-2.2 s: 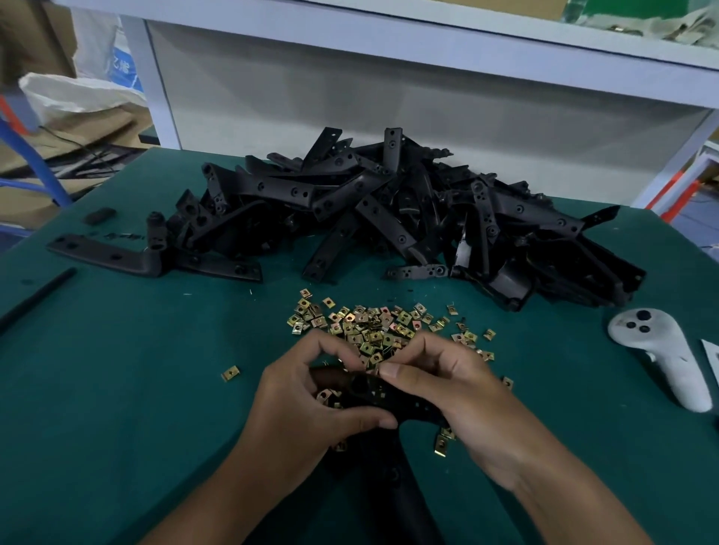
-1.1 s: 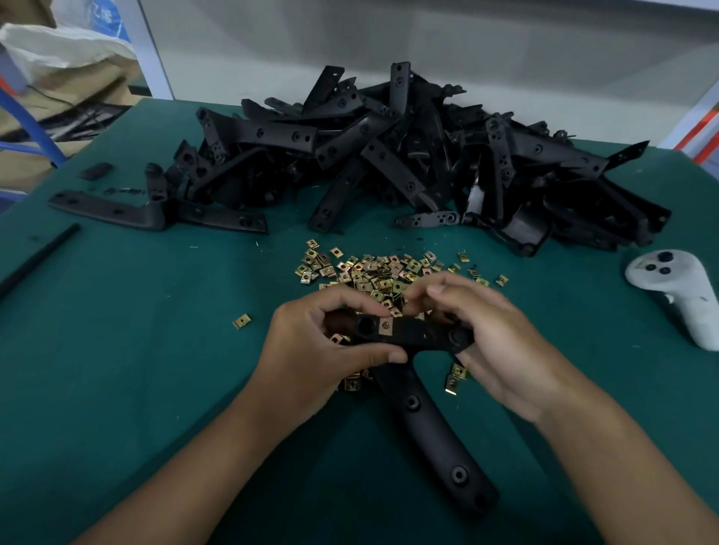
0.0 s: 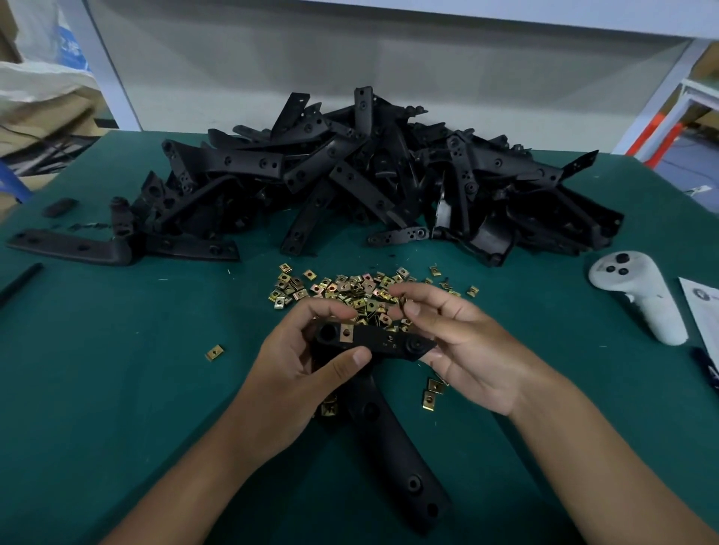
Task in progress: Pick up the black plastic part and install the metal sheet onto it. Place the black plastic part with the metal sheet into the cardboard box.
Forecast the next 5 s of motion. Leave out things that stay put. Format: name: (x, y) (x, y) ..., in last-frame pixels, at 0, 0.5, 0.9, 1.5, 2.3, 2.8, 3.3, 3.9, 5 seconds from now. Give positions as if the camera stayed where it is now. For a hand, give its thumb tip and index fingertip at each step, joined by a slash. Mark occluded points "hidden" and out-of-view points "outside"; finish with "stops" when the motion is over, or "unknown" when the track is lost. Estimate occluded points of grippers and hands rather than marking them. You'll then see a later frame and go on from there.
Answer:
black plastic bracket: (366, 401) (362, 398) (364, 405) (361, 403) (356, 397) (661, 527) hidden hidden hidden
small brass metal clip: (346, 334) (341, 330) (341, 339) (338, 337) (322, 321) (611, 438) hidden hidden hidden
small brass metal clip: (400, 307) (395, 308) (382, 325) (382, 327) (367, 322) (706, 461) hidden hidden hidden
left hand: (366, 354)/(357, 319) (365, 350)/(357, 315) (373, 363)/(358, 329) (371, 361)/(360, 332) (357, 339)/(338, 310) (619, 466)/(637, 423) outside (356, 318)/(350, 297) (298, 298)/(294, 271)
right hand: (402, 311)/(385, 294) (400, 309)/(390, 298) (387, 324)/(383, 319) (389, 305)/(382, 323) (367, 346)/(363, 316) (693, 493)/(696, 443) outside (493, 353)/(484, 329) (425, 368)/(415, 333)

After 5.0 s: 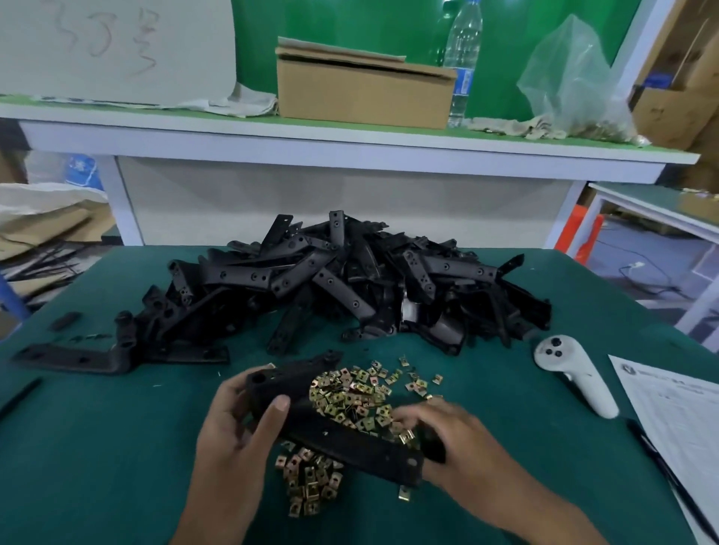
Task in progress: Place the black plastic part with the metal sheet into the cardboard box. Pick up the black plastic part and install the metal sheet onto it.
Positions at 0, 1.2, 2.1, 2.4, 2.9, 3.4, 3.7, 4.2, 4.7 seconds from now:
black plastic bracket: (315, 427) (328, 469) (351, 511) (352, 532) (356, 539) (350, 539) (342, 530) (347, 524) (346, 505)
small brass metal clip: hidden (411, 392) (373, 446) (372, 460) (368, 466) (380, 477) (378, 471) (366, 469) (344, 448)
left hand: (284, 399)/(282, 375) (356, 468)/(341, 435) (378, 502)/(356, 452) (384, 518)/(349, 458) (385, 523)/(351, 466) (386, 525)/(369, 461) (382, 513)/(372, 445) (381, 503)/(369, 446) (357, 479)/(351, 442)
right hand: (396, 457)/(387, 423) (411, 384)/(401, 388) (376, 424)/(375, 445) (370, 438)/(370, 458) (364, 443)/(361, 470) (375, 452)/(373, 480) (374, 447)/(364, 471) (363, 450)/(380, 475) (396, 430)/(374, 413)

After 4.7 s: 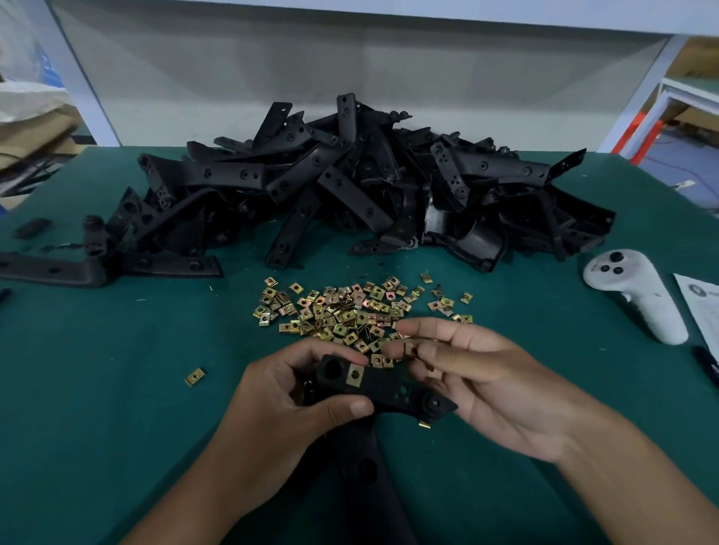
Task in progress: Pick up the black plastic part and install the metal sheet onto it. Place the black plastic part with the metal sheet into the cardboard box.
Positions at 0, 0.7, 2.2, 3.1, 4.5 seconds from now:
black plastic bracket: (357, 440) (350, 425) (349, 431) (536, 485) hidden
small brass metal clip: (355, 375) (341, 355) (338, 363) (490, 414) hidden
small brass metal clip: (410, 348) (408, 337) (385, 375) (553, 420) hidden
left hand: (371, 413)/(364, 367) (369, 392)/(352, 346) (386, 402)/(346, 358) (519, 429)/(500, 371) unknown
right hand: (420, 354)/(392, 334) (415, 345)/(391, 336) (406, 353)/(397, 372) (563, 439)/(556, 388) unknown

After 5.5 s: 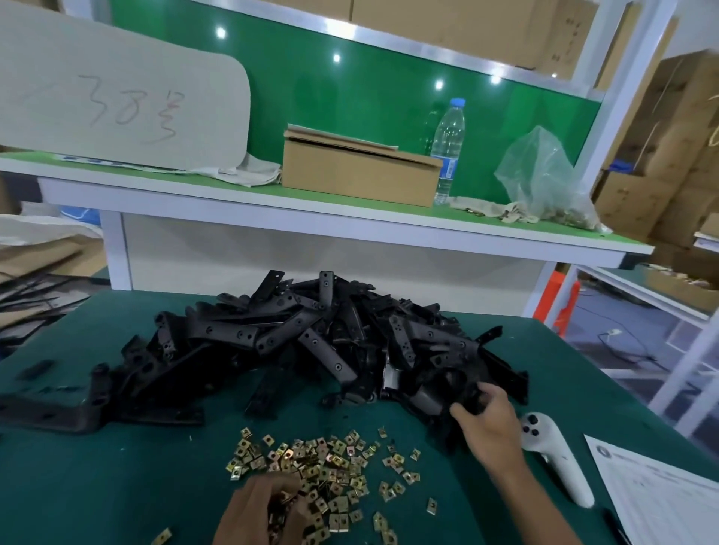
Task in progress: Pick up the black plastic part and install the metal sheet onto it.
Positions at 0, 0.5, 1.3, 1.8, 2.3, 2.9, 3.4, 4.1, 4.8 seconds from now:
black plastic bracket: (461, 399) (362, 467) (298, 544) outside outside outside outside outside outside
small brass metal clip: hidden hidden hidden (332, 506) (328, 516) (335, 521) (336, 518) (334, 509) (338, 492)
left hand: (314, 506)/(310, 492) (317, 496)/(277, 430) (315, 533)/(322, 488) (335, 530)/(327, 512) (325, 515)/(326, 517) (331, 531)/(335, 501) (331, 528)/(329, 510) (327, 502)/(324, 499) (286, 484)/(296, 479)
right hand: (450, 402)/(479, 384) (366, 478)/(351, 468) (361, 472)/(349, 480) (339, 505)/(335, 503) (329, 510)/(315, 507) (336, 497)/(328, 532) (338, 494)/(318, 532) (345, 520)/(353, 533) (348, 490)/(330, 480)

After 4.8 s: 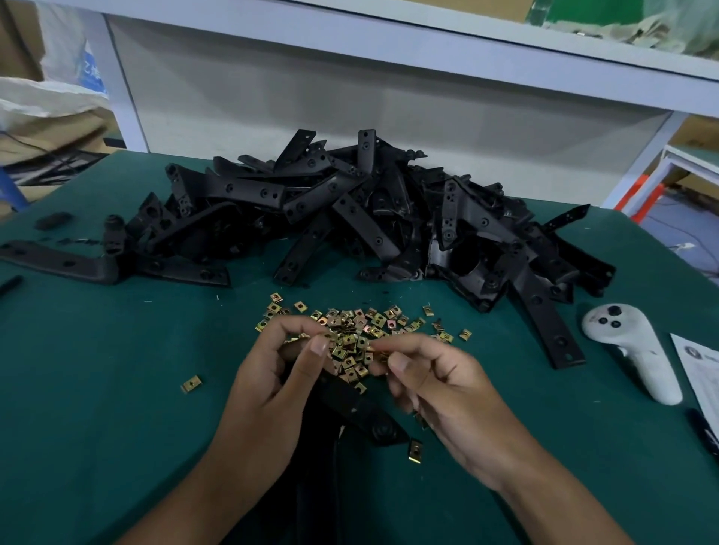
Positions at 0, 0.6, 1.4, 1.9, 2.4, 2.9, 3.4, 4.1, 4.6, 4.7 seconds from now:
black plastic bracket: (320, 433) (311, 466) (307, 455) (308, 449) (309, 443) (331, 448) (357, 423) (350, 434) (346, 424) (349, 415)
small brass metal clip: (381, 357) (365, 397) (360, 410) (350, 392) (346, 397) (378, 432) (414, 404) (411, 406) (405, 385) (404, 381)
small brass metal clip: hidden (288, 341) (288, 337) (267, 334) (269, 333) (371, 341) (383, 355) (379, 364) (370, 374) (367, 361)
left hand: (319, 343)/(331, 339) (317, 336)/(322, 334) (320, 338)/(322, 334) (298, 325)/(295, 329) (300, 327)/(300, 325) (341, 356)/(356, 341) (378, 398)/(367, 357) (374, 404)/(352, 364) (369, 395)/(352, 361) (364, 385)/(346, 350)
right hand: (394, 356)/(371, 345) (370, 381)/(354, 382) (367, 402)/(365, 404) (342, 431)/(347, 384) (337, 413)/(346, 397) (385, 354)/(368, 334) (380, 357)/(383, 354) (388, 352)/(372, 354) (380, 381)/(368, 371) (361, 402)/(358, 358)

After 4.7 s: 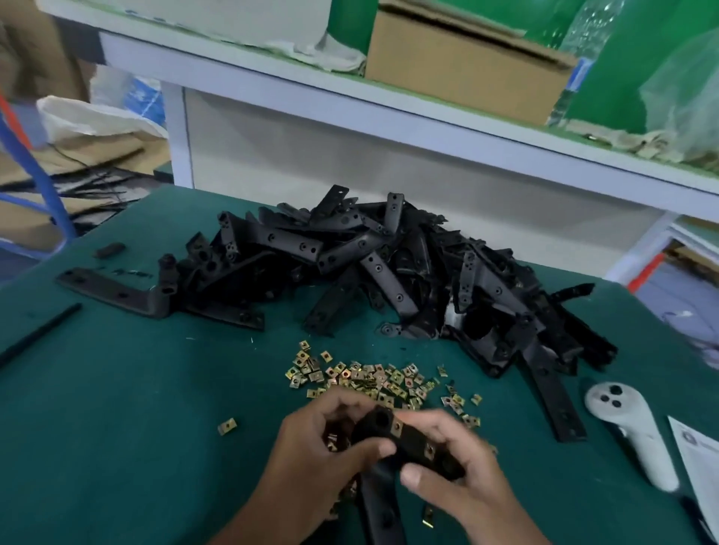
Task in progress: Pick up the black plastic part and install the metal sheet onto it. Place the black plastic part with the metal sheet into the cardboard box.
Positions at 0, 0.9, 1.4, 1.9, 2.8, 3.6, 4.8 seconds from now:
black plastic bracket: hidden hidden hidden (494, 301) (426, 356) (346, 470) (387, 503)
small brass metal clip: (397, 427) outside hidden hidden hidden hidden hidden

